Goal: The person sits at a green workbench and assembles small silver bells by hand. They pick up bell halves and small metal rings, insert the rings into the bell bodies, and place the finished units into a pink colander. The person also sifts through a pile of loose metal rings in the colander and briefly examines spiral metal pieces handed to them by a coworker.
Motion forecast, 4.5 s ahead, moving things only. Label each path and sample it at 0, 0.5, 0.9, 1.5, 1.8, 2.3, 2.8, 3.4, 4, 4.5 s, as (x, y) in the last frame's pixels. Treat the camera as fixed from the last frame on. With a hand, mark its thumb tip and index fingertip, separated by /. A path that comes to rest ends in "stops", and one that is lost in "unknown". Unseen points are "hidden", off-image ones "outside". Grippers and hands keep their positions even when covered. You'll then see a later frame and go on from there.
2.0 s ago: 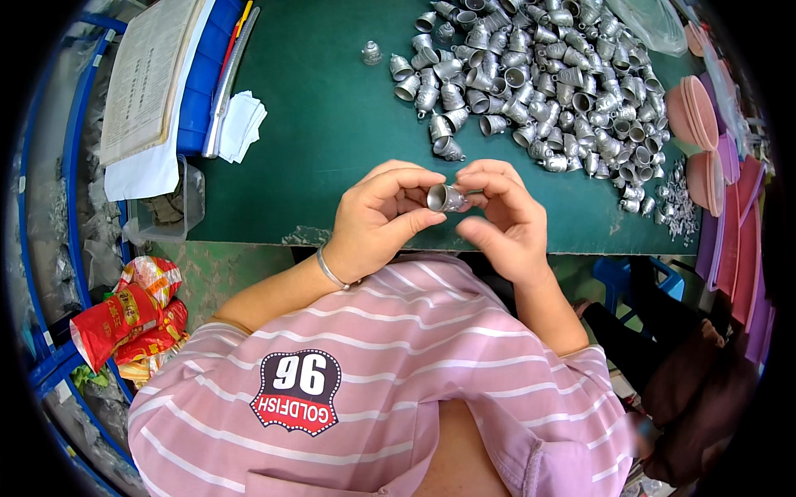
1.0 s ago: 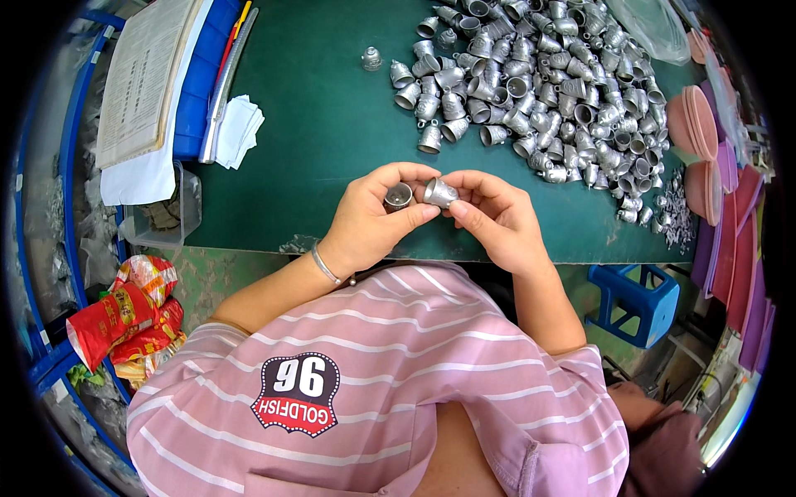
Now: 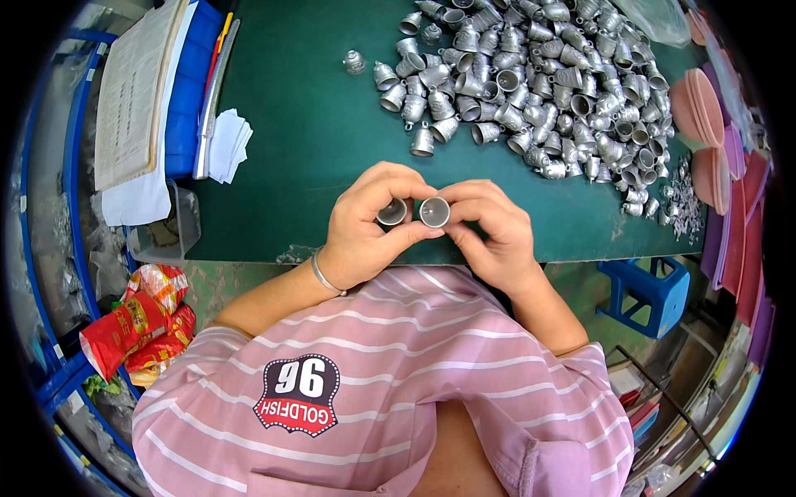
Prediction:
small silver bell: (392, 211) (396, 218) (387, 208) (394, 231) (390, 235) (391, 257) (338, 290) hidden hidden hidden
small silver bell: (434, 211) (410, 215) (416, 207) (422, 231) (419, 235) (415, 253) hidden hidden hidden hidden
small silver bell: hidden (511, 109) (459, 183) (451, 221) (452, 225) (442, 249) (357, 277) hidden hidden hidden
small silver bell: (485, 132) (485, 132) (485, 132) (485, 132) (485, 132) (485, 132) (485, 132) (467, 191) (459, 221) (460, 211)
left hand: (432, 228)/(428, 194) (400, 185)/(419, 179) (429, 205)/(430, 178) (440, 240)/(439, 206) (438, 246)/(437, 206) (438, 256)/(441, 232) (351, 269)/(366, 261) (369, 287)/(373, 261) (441, 220)/(446, 204) (439, 205)/(447, 200)
right hand: (448, 224)/(449, 215) (514, 127)/(516, 102) (470, 196)/(485, 155) (466, 221)/(460, 204) (479, 225)/(477, 202) (459, 252)/(458, 237) (516, 159)/(513, 146) (472, 204)/(472, 179) (463, 235)/(466, 196) (473, 219)/(469, 197)

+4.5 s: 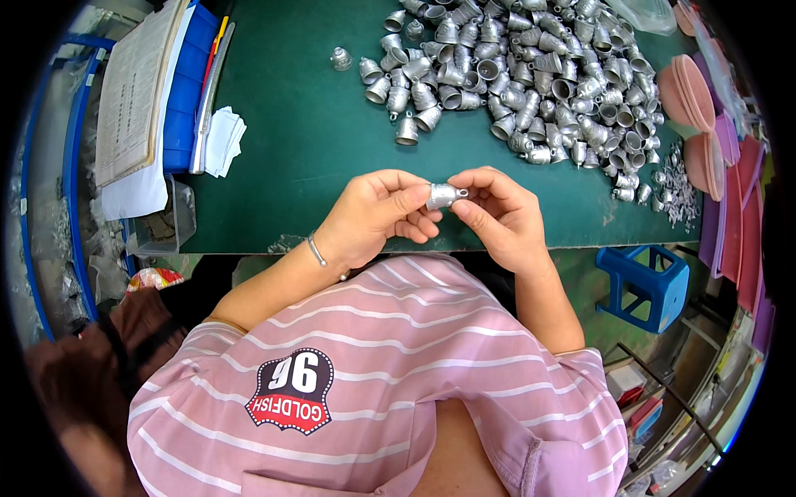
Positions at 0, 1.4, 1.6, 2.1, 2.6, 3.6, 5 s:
small silver bell: (444, 195) (376, 184) (378, 187) (374, 195) (360, 217) (375, 214) (376, 220)
small silver bell: hidden (429, 166) (429, 176) (421, 194) (372, 195) (396, 239) (395, 247)
small silver bell: (407, 130) (407, 130) (407, 130) (407, 130) (407, 130) (423, 201) (418, 208)
left hand: (424, 190)/(432, 188) (410, 190)/(409, 157) (413, 193)/(414, 168) (419, 214)/(412, 178) (360, 193)/(378, 166) (415, 220)/(416, 189) (413, 207)/(425, 210)
right hand: (458, 203)/(454, 183) (438, 181)/(430, 150) (434, 191)/(435, 154) (437, 203)/(431, 178) (449, 172)/(437, 160) (439, 195)/(426, 190) (425, 185)/(436, 205)

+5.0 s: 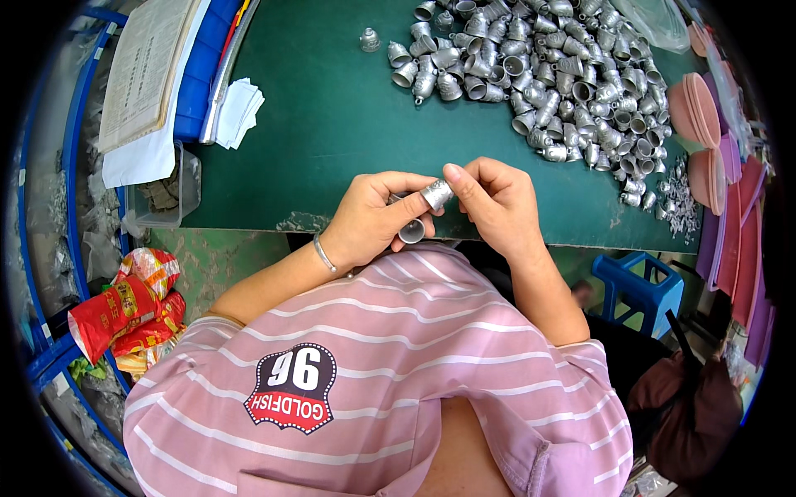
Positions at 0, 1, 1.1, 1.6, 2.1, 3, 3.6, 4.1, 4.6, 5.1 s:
small silver bell: (396, 201) (396, 210) (383, 216) (364, 241) hidden hidden hidden hidden hidden hidden
small silver bell: (437, 194) (438, 212) (423, 215) (377, 239) hidden hidden hidden hidden hidden hidden
small silver bell: (449, 87) (449, 87) (449, 87) (448, 85) (460, 149) (447, 195) (455, 211) (425, 175) (392, 179) (403, 183)
small silver bell: hidden hidden hidden hidden (497, 105) (497, 105) (497, 105) (485, 108) (474, 111) (461, 157)
small silver bell: hidden hidden hidden hidden (472, 96) (472, 96) (472, 96) (472, 96) (457, 123) (460, 134)
left hand: (433, 191)/(443, 197) (436, 229)/(434, 192) (420, 234)/(419, 194) (371, 214)/(383, 220) (364, 264)/(367, 246) (430, 189)/(438, 191) (436, 219)/(435, 173) (418, 194)/(411, 141) (415, 188)/(418, 159) (437, 184)/(437, 163)
right hand: (446, 171)/(454, 193) (445, 229)/(458, 201) (436, 237)/(446, 213) (465, 100)/(452, 78) (464, 158)/(479, 130) (457, 196)/(456, 185) (453, 217)/(465, 197) (491, 99)/(485, 63) (479, 128)/(477, 96) (465, 177)/(463, 151)

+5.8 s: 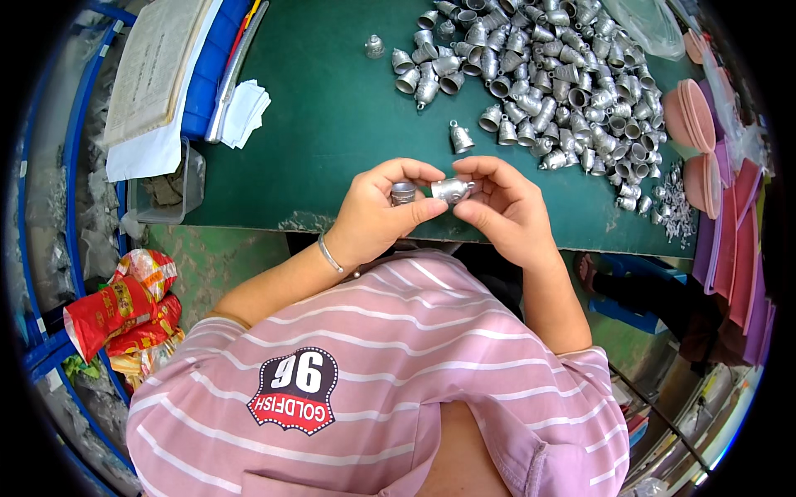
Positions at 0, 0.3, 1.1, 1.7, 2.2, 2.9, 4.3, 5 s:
small silver bell: (403, 193) (400, 194) (311, 272) hidden hidden hidden hidden hidden
small silver bell: (450, 190) (446, 194) (327, 275) hidden hidden hidden hidden hidden
small silver bell: (460, 138) (460, 138) (460, 138) (468, 158) (459, 189) (446, 186) hidden hidden
left hand: (440, 202)/(436, 182) (441, 213)/(434, 181) (318, 269)/(345, 263) (397, 239)/(396, 228) (400, 199)/(409, 195) (432, 196)/(430, 168) (311, 222)/(313, 216) (269, 241)/(272, 233)
right hand: (460, 193)/(456, 171) (461, 206)/(458, 182) (503, 172)/(483, 152) (464, 176)/(471, 146) (478, 178)/(449, 148) (453, 194)/(463, 159) (335, 161)/(302, 147) (194, 141)/(160, 107)

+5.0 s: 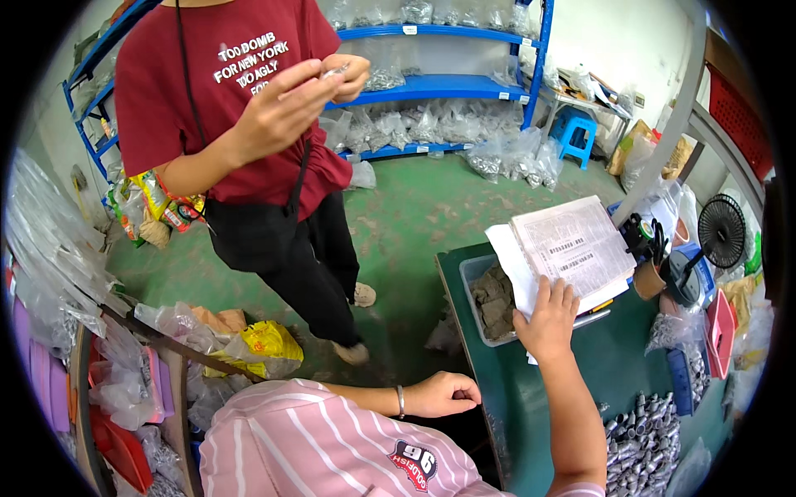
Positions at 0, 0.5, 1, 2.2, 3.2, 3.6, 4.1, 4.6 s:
silver metal spiral: hidden (491, 255) (529, 319) (564, 347) (522, 374) (525, 377) (515, 383) (510, 376)
silver metal spiral: hidden hidden hidden (562, 276) (562, 276) (522, 357) (551, 368) (541, 388)
left hand: (473, 405)/(476, 402) (470, 412)/(474, 408) (472, 418)/(477, 415) (503, 389)/(516, 383) (503, 346)/(541, 345) (497, 340)/(540, 348) (492, 341)/(534, 349) (490, 341)/(531, 353)
right hand: (524, 314)/(549, 279) (538, 308)/(548, 291) (540, 353)/(543, 346) (574, 371)/(583, 370) (540, 388)/(547, 383) (509, 375)/(545, 354) (560, 373)/(555, 368) (551, 394)/(546, 383)

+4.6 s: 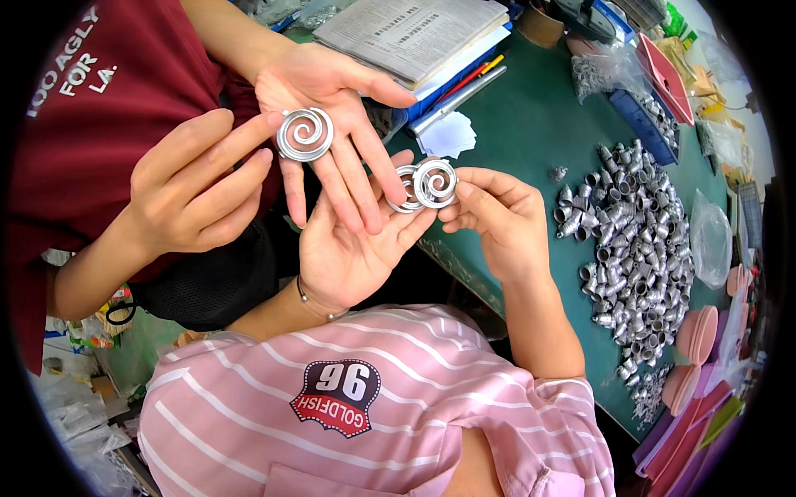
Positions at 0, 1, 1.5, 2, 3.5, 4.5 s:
silver metal spiral: (408, 189) (412, 195) (418, 199) (422, 200) (426, 208) (423, 197)
silver metal spiral: (435, 183) (394, 227) (401, 232) (407, 235) (409, 241) (436, 225)
silver metal spiral: (305, 134) (305, 134) (375, 245) (379, 249) (382, 254) (435, 230)
left hand: (326, 165)/(399, 148) (333, 168)/(416, 159) (326, 169)/(414, 167) (337, 168)/(419, 160) (337, 171)/(426, 162) (333, 170)/(418, 154)
right hand: (462, 184)/(447, 173) (452, 200)/(447, 187) (700, 387)/(666, 400) outside (465, 290)/(489, 261) (437, 231)/(446, 202)

